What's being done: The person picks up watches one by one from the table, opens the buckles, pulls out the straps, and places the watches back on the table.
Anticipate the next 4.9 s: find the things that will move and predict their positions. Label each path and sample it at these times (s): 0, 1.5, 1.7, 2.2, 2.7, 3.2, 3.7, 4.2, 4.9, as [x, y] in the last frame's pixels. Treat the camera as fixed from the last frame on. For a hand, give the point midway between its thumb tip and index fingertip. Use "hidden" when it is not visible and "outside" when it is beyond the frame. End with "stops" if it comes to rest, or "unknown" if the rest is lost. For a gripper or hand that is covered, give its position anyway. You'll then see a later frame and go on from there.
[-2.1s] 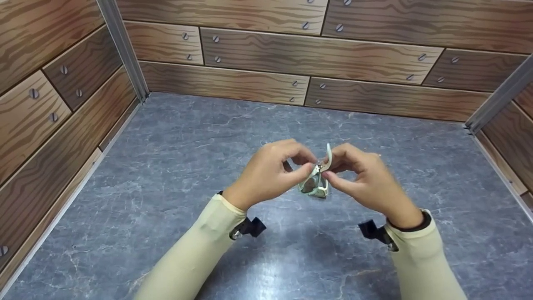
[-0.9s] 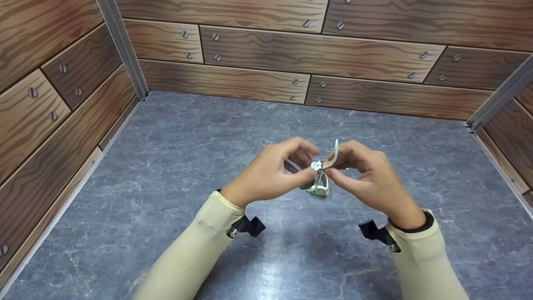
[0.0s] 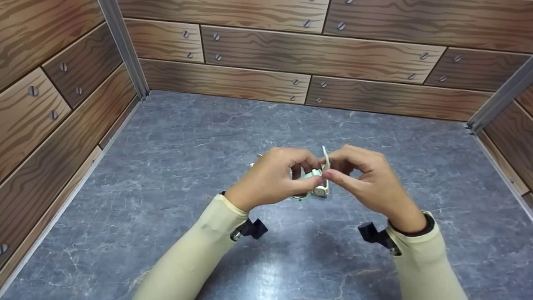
mint green wristwatch: [310, 179] [313, 181] [315, 180] [317, 184] [319, 184] [314, 176] [308, 179] [289, 181] [289, 178]
left hand: [327, 179] [325, 170] [326, 168] [326, 168] [323, 167] [313, 158] [305, 163] [291, 169] [287, 166]
right hand: [330, 175] [325, 175] [325, 175] [328, 172] [327, 175] [333, 165] [333, 167] [312, 160] [302, 167]

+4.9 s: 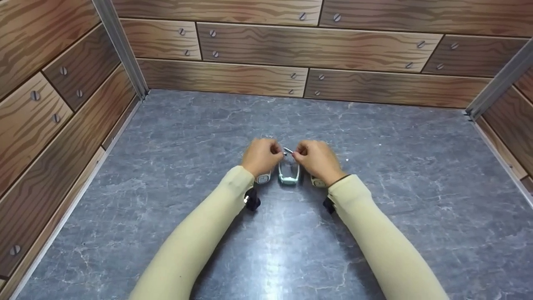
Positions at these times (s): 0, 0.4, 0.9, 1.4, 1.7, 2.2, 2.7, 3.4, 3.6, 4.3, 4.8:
mint green wristwatch: [289, 171] [289, 170] [284, 160] stops
cream yellow wristwatch: [317, 182] [317, 182] [317, 182] [317, 182] [317, 182] [320, 170] [323, 146] [305, 148] [302, 151] [302, 157] [298, 162]
left hand: [288, 159] [285, 158] [278, 141] [283, 156] [292, 171] [306, 186] [303, 143] [313, 161] [311, 162] [311, 167] [314, 170]
right hand: [302, 159] [301, 159] [337, 150] [345, 160] [337, 174] [338, 181] [342, 162] [335, 164] [329, 157] [323, 168] [315, 172]

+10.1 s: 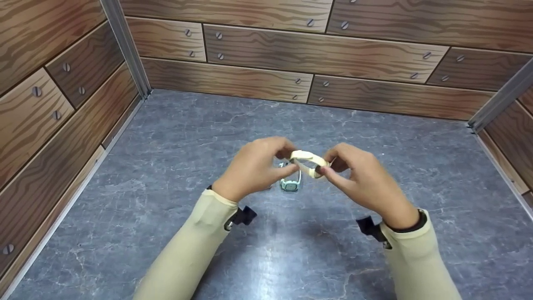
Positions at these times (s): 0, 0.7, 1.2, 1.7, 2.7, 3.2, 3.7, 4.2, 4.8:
cream yellow wristwatch: [310, 163] [308, 178] [310, 181] stops
left hand: [306, 166] [312, 177] [317, 177] [313, 177] [314, 179] [315, 175] stops
right hand: [327, 173] [318, 176] [316, 181] stops

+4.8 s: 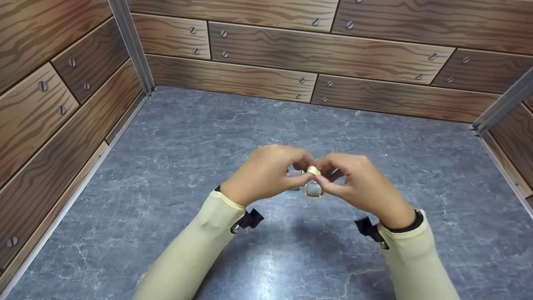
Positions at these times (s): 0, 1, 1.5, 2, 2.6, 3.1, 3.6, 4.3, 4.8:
cream yellow wristwatch: [313, 182] [314, 177] [311, 181] [314, 172] [312, 170] [313, 173] [311, 177] [320, 182] [320, 186]
left hand: [320, 176] [321, 171] [319, 177] [320, 166] [319, 160] [318, 157] [319, 159] [320, 163] [322, 165]
right hand: [320, 181] [322, 178] [320, 182] [323, 174] [326, 172] [323, 175] [323, 174] [326, 173] [329, 171]

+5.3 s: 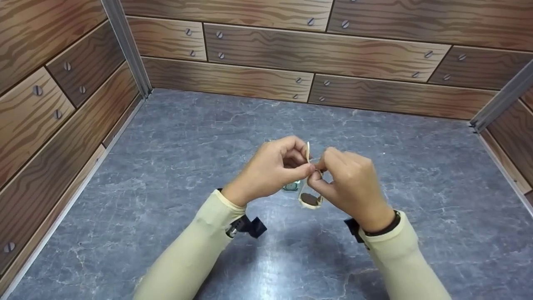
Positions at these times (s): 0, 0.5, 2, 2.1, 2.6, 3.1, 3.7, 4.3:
cream yellow wristwatch: [311, 188] [309, 184] [312, 187] [314, 186] [313, 185] [312, 180] [311, 185] [311, 176]
left hand: [318, 169] [321, 169] [326, 179] [326, 178] [327, 177] [323, 168] [324, 176] [320, 161]

